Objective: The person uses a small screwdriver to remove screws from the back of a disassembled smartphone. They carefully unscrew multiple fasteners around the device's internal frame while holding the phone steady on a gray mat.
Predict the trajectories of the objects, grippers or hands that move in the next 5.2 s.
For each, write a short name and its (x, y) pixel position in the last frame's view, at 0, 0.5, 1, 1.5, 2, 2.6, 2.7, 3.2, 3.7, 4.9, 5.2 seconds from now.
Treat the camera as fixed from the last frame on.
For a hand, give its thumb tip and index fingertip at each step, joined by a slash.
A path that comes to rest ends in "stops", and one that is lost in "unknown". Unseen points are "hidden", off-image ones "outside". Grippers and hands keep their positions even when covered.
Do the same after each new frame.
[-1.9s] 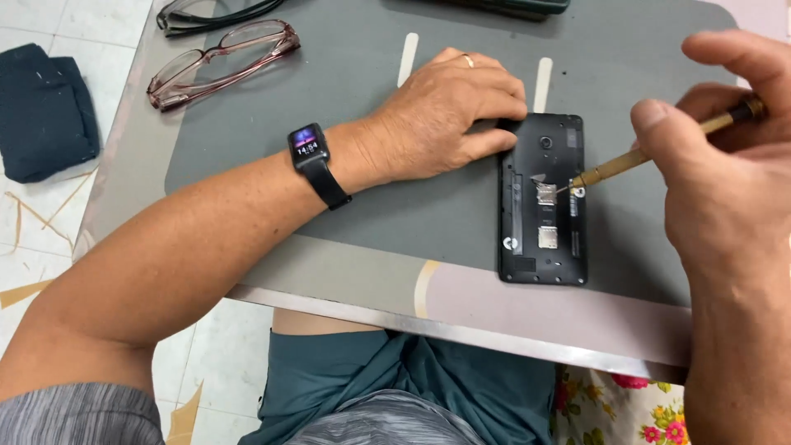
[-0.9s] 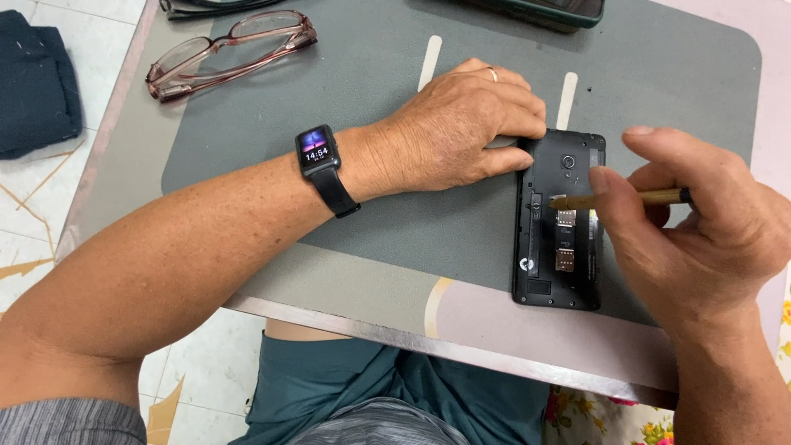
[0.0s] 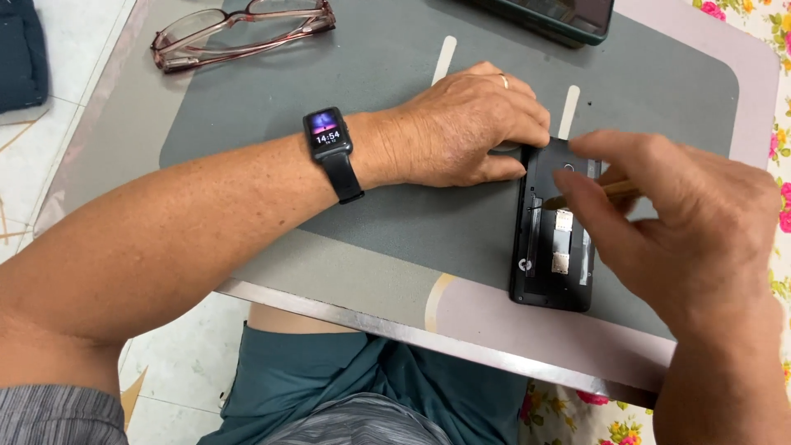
small gold screwdriver: (613, 190) (603, 188) (611, 182) (608, 183) (604, 193) (606, 187) (597, 195) (601, 190) (613, 189) (616, 187) (610, 191)
left hand: (518, 172)/(517, 160) (518, 168)/(526, 155) (519, 167)/(514, 158) (518, 167)/(531, 157) (515, 168)/(526, 156) (516, 169)/(527, 154) (516, 167)/(532, 156) (516, 168)/(527, 157) (516, 169)/(522, 157) stops
right hand: (567, 163)/(584, 156) (604, 195)/(566, 153) (590, 164)/(580, 143) (595, 188)/(579, 129) (590, 176)/(563, 147) (592, 160)/(568, 139) (602, 197)/(550, 168) (584, 172)/(568, 152) (580, 157)/(589, 150) (594, 177)/(588, 136) (608, 188)/(577, 142)

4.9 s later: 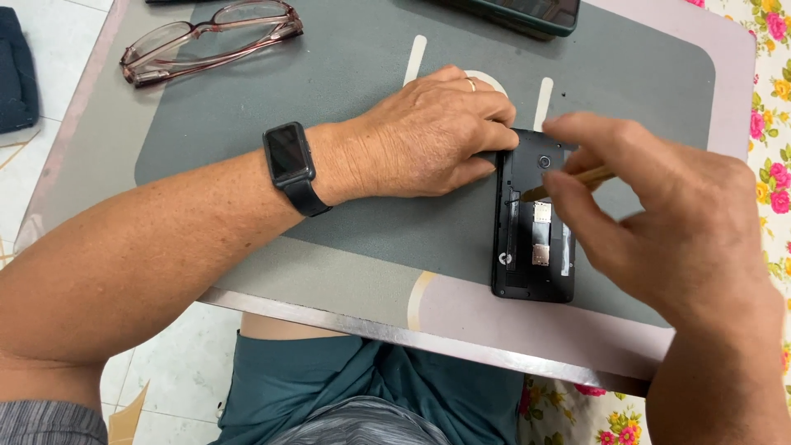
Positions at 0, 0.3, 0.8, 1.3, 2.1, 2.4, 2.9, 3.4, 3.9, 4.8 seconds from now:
small gold screwdriver: (586, 177) (580, 181) (585, 180) (586, 179) (596, 174) (593, 173) (589, 179) (592, 184) (580, 187) (616, 106)
left hand: (489, 168)/(488, 156) (488, 169)/(492, 155) (488, 171)/(489, 156) (486, 170)/(488, 155) (481, 168)/(479, 161) (482, 168)/(475, 162) (483, 167)/(477, 162) (483, 166)/(479, 161) (485, 165)/(477, 163) (490, 119)/(507, 121)
right hand: (565, 169)/(554, 128) (579, 179)/(544, 135) (571, 163)/(546, 141) (572, 185)/(548, 142) (580, 178)/(568, 122) (578, 177)/(564, 125) (548, 175)/(562, 130) (584, 161)/(558, 155) (542, 178)/(550, 144) (624, 83)/(661, 26)

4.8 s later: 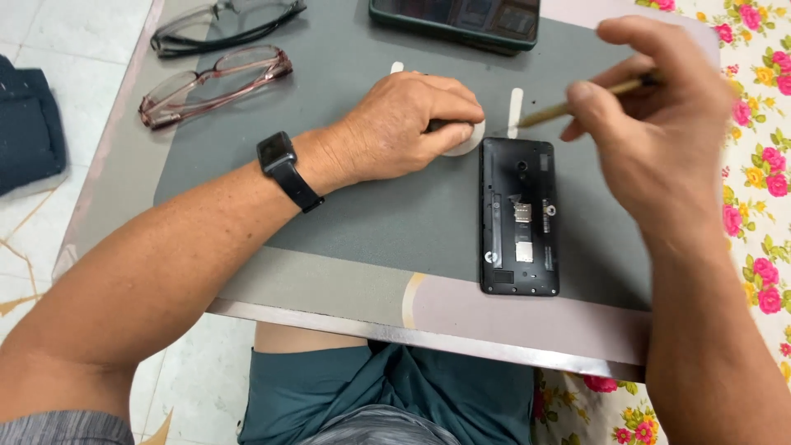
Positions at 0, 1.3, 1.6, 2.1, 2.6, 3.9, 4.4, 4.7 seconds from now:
small gold screwdriver: (571, 106) (633, 78) (628, 80) (612, 122) (623, 121) (616, 125) (595, 106) (597, 108)
left hand: (463, 128)/(479, 129) (451, 87)/(454, 96) (444, 99)/(434, 113) (497, 211)/(494, 206) (497, 212)/(497, 205) (497, 209)/(496, 205) (493, 212)/(495, 206) (489, 215)/(495, 208)
right hand: (575, 86)/(598, 34) (646, 63)/(666, 33) (641, 73)/(658, 34) (626, 86)/(646, 50) (605, 101)/(613, 69) (596, 107)/(588, 83) (556, 88)/(574, 81) (565, 95)/(561, 61)

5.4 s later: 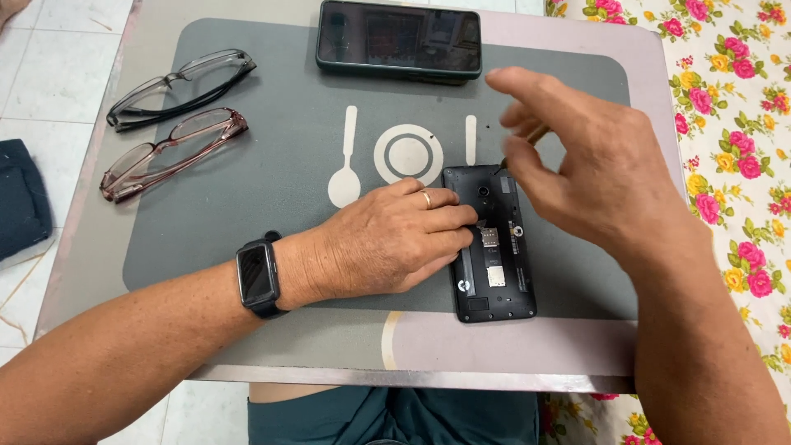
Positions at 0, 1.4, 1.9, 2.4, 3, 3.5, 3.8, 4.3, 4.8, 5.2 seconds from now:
right hand: (520, 141)/(492, 85) (536, 144)/(499, 91) (519, 111)/(512, 96) (542, 150)/(491, 100) (506, 122)/(510, 85) (527, 105)/(508, 109) (543, 117)/(510, 108) (515, 127)/(510, 100) (538, 146)/(492, 99) (531, 137)/(504, 99)

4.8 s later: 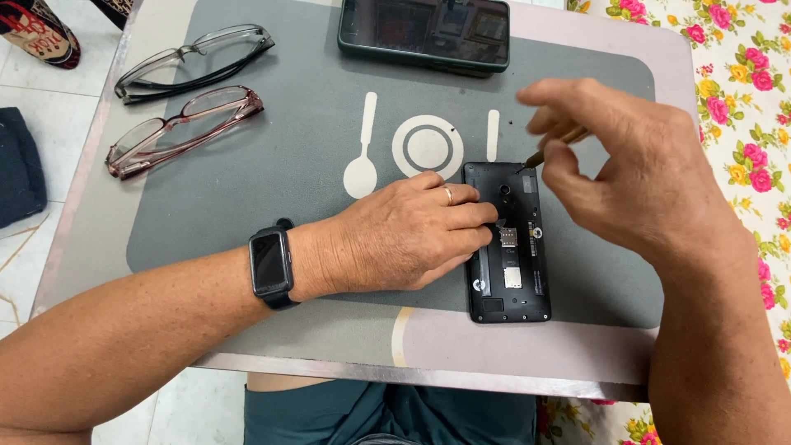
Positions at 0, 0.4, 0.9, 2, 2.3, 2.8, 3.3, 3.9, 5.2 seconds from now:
small gold screwdriver: (569, 137) (571, 138) (570, 138) (569, 134) (569, 134) (571, 134) (571, 134) (576, 99) (580, 109)
right hand: (569, 147)/(526, 95) (562, 138)/(539, 96) (571, 151)/(537, 88) (542, 132)/(536, 91) (548, 141)/(537, 87) (541, 135)/(540, 91) (544, 154)/(543, 80) (573, 97)/(601, 29) (579, 104)/(600, 57)

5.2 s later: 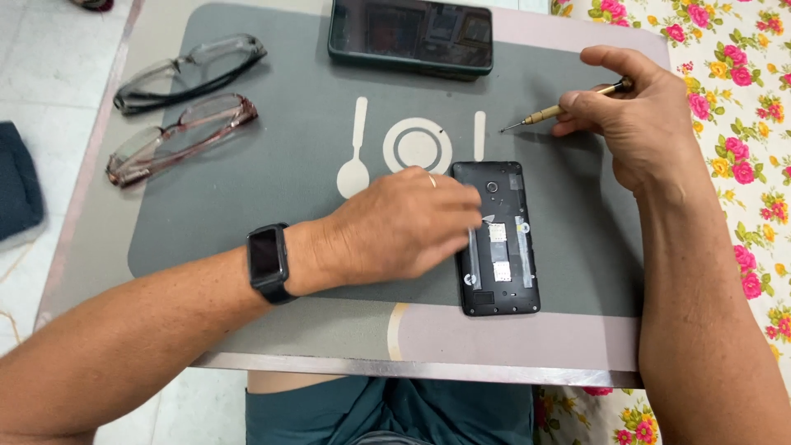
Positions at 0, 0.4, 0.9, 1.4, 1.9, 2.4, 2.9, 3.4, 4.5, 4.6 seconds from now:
small gold screwdriver: (562, 108) (569, 105) (606, 103) (619, 123) (594, 116) (593, 115) (603, 120) (586, 146) stops
tiny black screw: (502, 131) (502, 131) (502, 131) (502, 131) (502, 131) (518, 131) (525, 132) (520, 166) (506, 168) (507, 168)
left hand: (465, 239)/(474, 225) (499, 135)/(483, 135) (507, 127)/(481, 119) (482, 184)/(473, 181) (472, 203)/(455, 196) (473, 206)/(458, 193) (473, 205)/(459, 189) (473, 206)/(457, 191) (470, 204)/(464, 189) (469, 205)/(464, 187)
right hand: (561, 102)/(579, 57) (575, 99)/(588, 55) (615, 97)/(627, 51) (617, 116)/(646, 76) (595, 108)/(624, 63) (593, 110)/(622, 62) (605, 112)/(632, 68) (588, 140)/(598, 96) stops

